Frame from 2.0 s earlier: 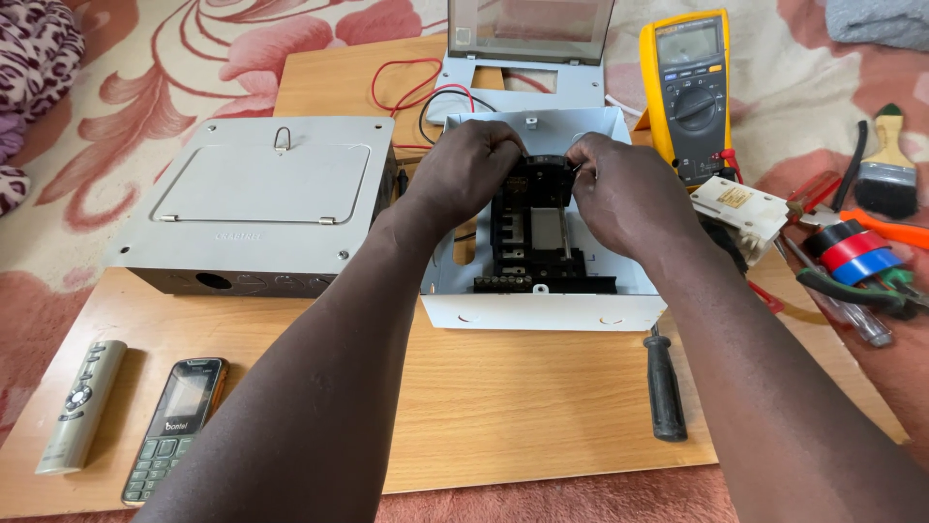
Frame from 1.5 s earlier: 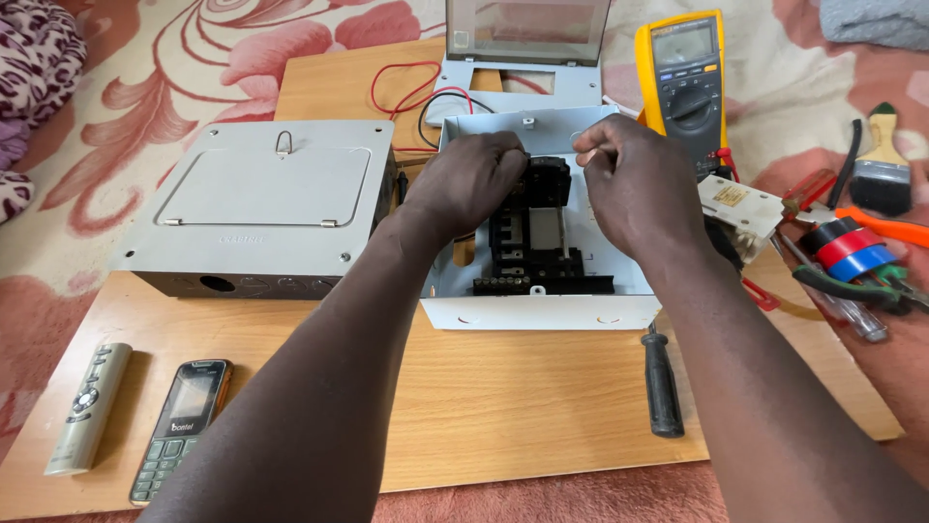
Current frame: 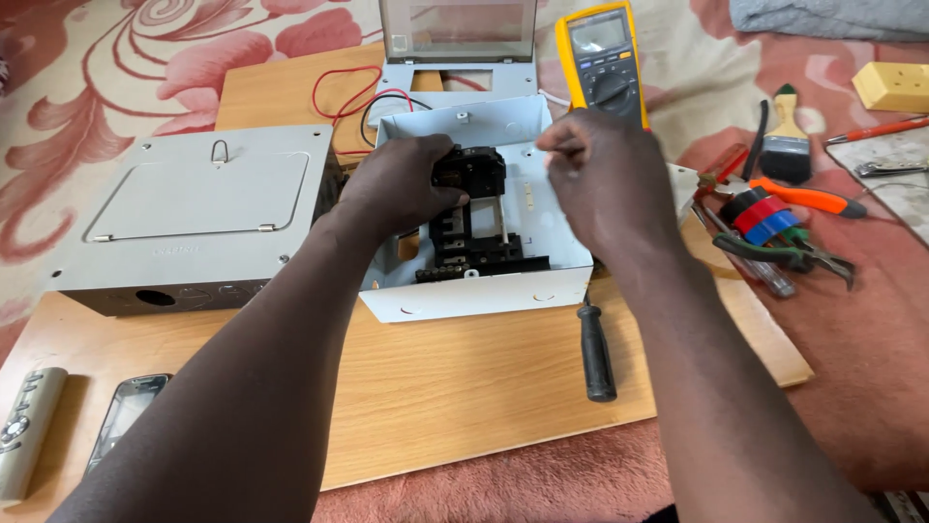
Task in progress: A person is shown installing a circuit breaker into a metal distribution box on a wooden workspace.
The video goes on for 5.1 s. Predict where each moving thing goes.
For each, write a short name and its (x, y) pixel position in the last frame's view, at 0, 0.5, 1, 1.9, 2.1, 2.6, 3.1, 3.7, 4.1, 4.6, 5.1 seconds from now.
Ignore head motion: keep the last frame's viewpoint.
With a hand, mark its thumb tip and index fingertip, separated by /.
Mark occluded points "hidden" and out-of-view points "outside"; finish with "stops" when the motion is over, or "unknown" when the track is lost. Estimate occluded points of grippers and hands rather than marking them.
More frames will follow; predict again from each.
black circuit breaker with pale label: (634, 219) (610, 222) (600, 224) (609, 143) (548, 143) (488, 166) (468, 186) stops
left hand: (452, 198)/(452, 158) (460, 199)/(438, 183) (461, 200)/(435, 185) (462, 131)/(417, 179) (456, 130)/(417, 172) (401, 157)/(428, 151) (402, 155)/(433, 163) (399, 167)/(438, 172) (471, 136)/(429, 176) (486, 176)/(442, 169) (475, 177)/(456, 175)
right hand: (551, 163)/(539, 148) (608, 255)/(612, 182) (620, 262)/(594, 200) (590, 202)/(613, 112) (520, 198)/(547, 102) (497, 178)/(491, 139) (482, 178)/(468, 148) (483, 183)/(465, 153) (489, 188)/(483, 158) (488, 182)/(478, 167) (483, 188)/(473, 167)

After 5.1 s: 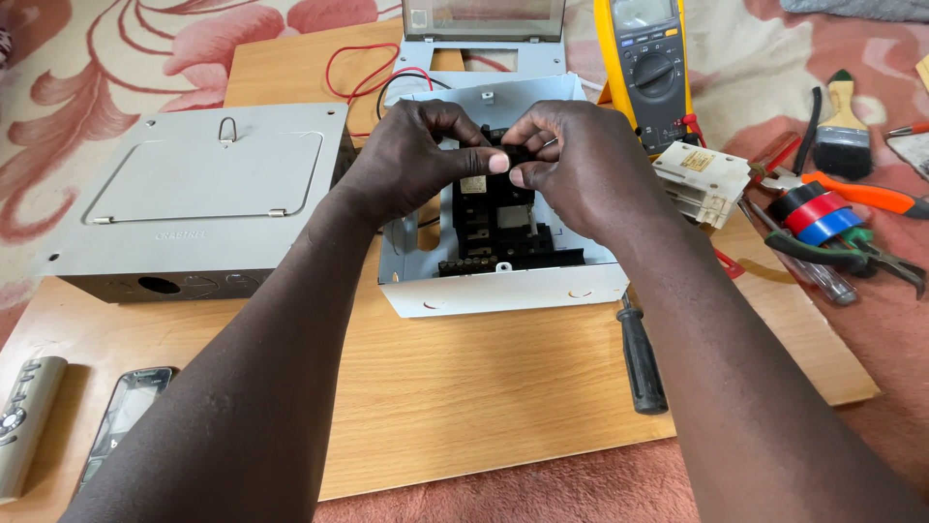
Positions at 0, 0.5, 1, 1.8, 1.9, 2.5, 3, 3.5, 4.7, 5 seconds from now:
black circuit breaker with pale label: (493, 177) (496, 181) (498, 183) (500, 184) (500, 187) (500, 187) (498, 188) (498, 178) (512, 171) (513, 171)
left hand: (509, 163)/(487, 159) (512, 165)/(490, 163) (518, 169)/(504, 162) (521, 179)/(515, 154) (512, 179)/(497, 154) (512, 180)/(488, 161) (505, 176)/(481, 158) (484, 214)/(455, 148) (485, 126)/(465, 167) (494, 117)/(460, 169)
right hand: (516, 175)/(505, 151) (502, 128)/(518, 140) (507, 126)/(516, 144) (511, 128)/(517, 143) (505, 134)/(518, 142) (492, 135)/(520, 143) (494, 137)/(528, 138) (525, 130)/(533, 130) (533, 144)/(520, 125) (534, 141)/(522, 121)

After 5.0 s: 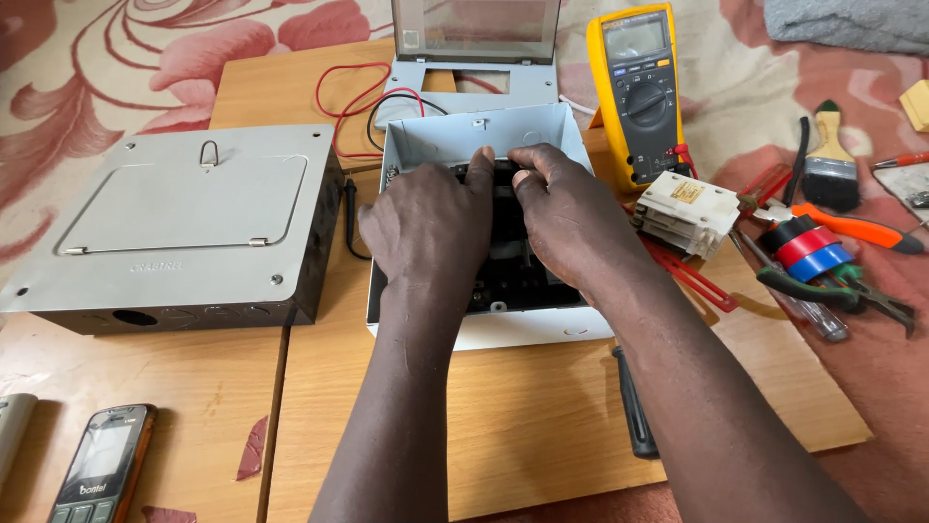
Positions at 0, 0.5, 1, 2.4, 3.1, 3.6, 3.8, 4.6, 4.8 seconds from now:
open light blue metal distribution box: (493, 232) (493, 232) (493, 232) (493, 232) (497, 226) (473, 161) (475, 151) stops
black circuit breaker with pale label: (504, 203) (497, 201) (462, 209) (451, 150) stops
left hand: (485, 151)/(451, 200) (428, 138)/(443, 188) (432, 180)/(453, 165) (413, 175)/(418, 153) (400, 230)/(381, 231) (374, 186)/(377, 224) (372, 181)/(369, 196) (374, 184)/(356, 171) (373, 191)/(355, 177)
right hand: (525, 176)/(513, 154) (522, 175)/(514, 157) (475, 172)/(514, 171) (572, 158)/(588, 118) (588, 196)/(601, 184) (579, 148)/(588, 131) (563, 135)/(587, 131) (608, 54)/(610, 126) (521, 103)/(577, 116)

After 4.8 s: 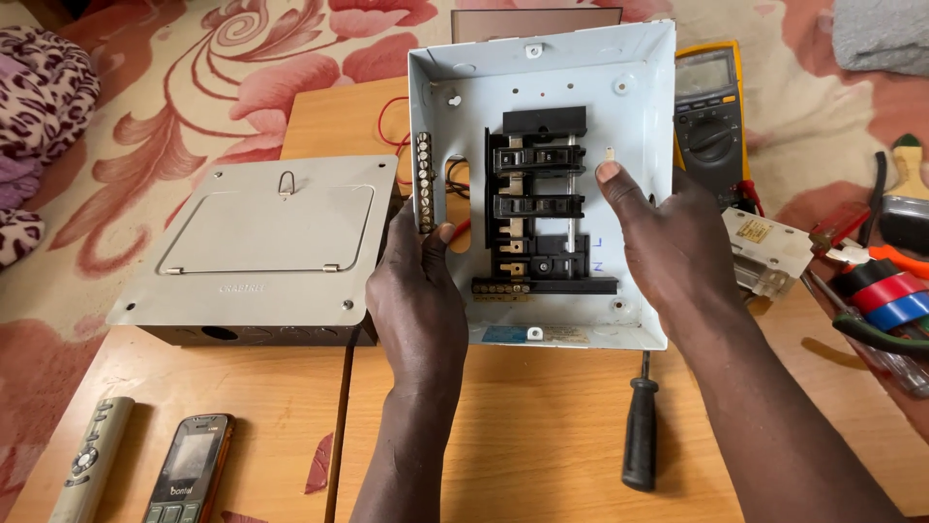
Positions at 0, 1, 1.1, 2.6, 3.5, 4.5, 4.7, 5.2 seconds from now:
open light blue metal distribution box: (540, 190) (532, 203) (532, 204) (524, 199) (532, 233) (533, 245) stops
white double-pole breaker with red switch: (764, 251) (764, 251) (764, 251) (764, 251) (721, 247) (718, 233) (709, 211) (589, 179)
left hand: (439, 228)/(421, 212) (430, 239)/(413, 219) (429, 242)/(411, 221) (423, 249)/(405, 212) (424, 268)/(453, 257) (458, 240)/(434, 234) (459, 240)/(433, 237) (464, 219)/(430, 220)
right hand: (588, 151)/(638, 159) (621, 165)/(622, 222) (624, 160)/(623, 228) (595, 169)/(626, 204) (705, 232)/(716, 215) (694, 249)/(729, 188) (680, 224)/(728, 166) (563, 217)/(578, 125)

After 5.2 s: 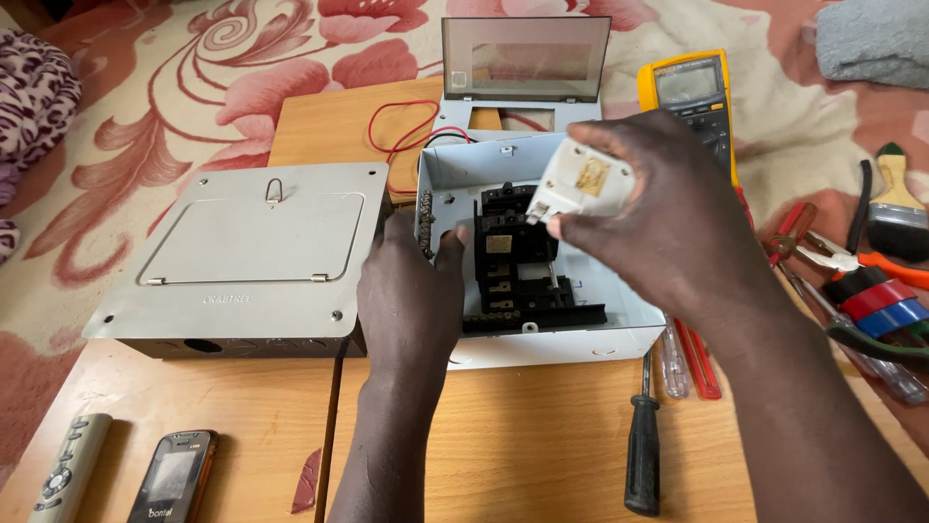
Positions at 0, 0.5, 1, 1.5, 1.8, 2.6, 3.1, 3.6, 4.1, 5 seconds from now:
white double-pole breaker with red switch: (584, 189) (512, 220) (512, 234) (518, 209) (536, 220) (543, 232) (544, 232) (542, 233) (538, 232) (526, 211)
left hand: (457, 228)/(423, 230) (519, 228)/(501, 203) (510, 275)/(501, 215) (523, 249)/(497, 195) (508, 208)/(499, 170) (485, 186)/(509, 234) (485, 186)/(509, 232) (486, 185)/(508, 230) (487, 188)/(514, 219) (497, 196)/(501, 166)
right hand: (557, 227)/(572, 134) (512, 257)/(486, 162) (540, 271)/(526, 209) (537, 229)/(531, 162) (551, 185)/(532, 189) (567, 178)/(531, 189) (566, 178)/(529, 191) (565, 178)/(529, 187) (561, 183)/(530, 183) (526, 235)/(526, 174)

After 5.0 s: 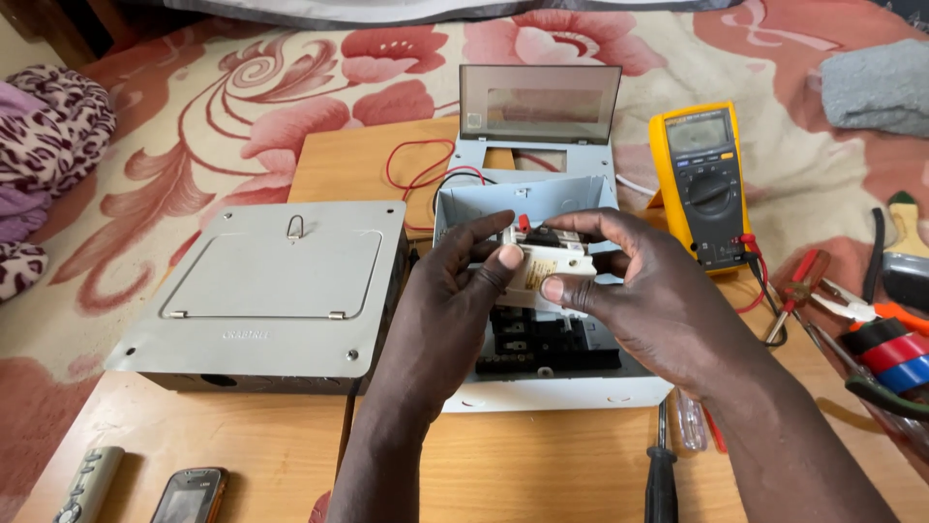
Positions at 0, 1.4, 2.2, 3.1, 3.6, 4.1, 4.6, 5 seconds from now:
open light blue metal distribution box: (543, 296) (540, 297) (541, 296) (537, 248) (535, 252) (533, 246) stops
white double-pole breaker with red switch: (546, 267) (702, 257) (755, 310) stops
left hand: (515, 247)/(519, 215) (465, 284)/(458, 296) (437, 313)/(457, 310) (437, 285)/(426, 225) (460, 297)/(463, 301) (462, 288)/(471, 283) (463, 303)/(471, 280) (489, 299)/(475, 282)
right hand: (543, 283)/(542, 222) (746, 203)/(722, 207) (694, 229)/(708, 244) (645, 228)/(646, 240) (643, 225)/(641, 252) (581, 290)/(600, 204) (580, 281)/(620, 197) (582, 278)/(625, 197)

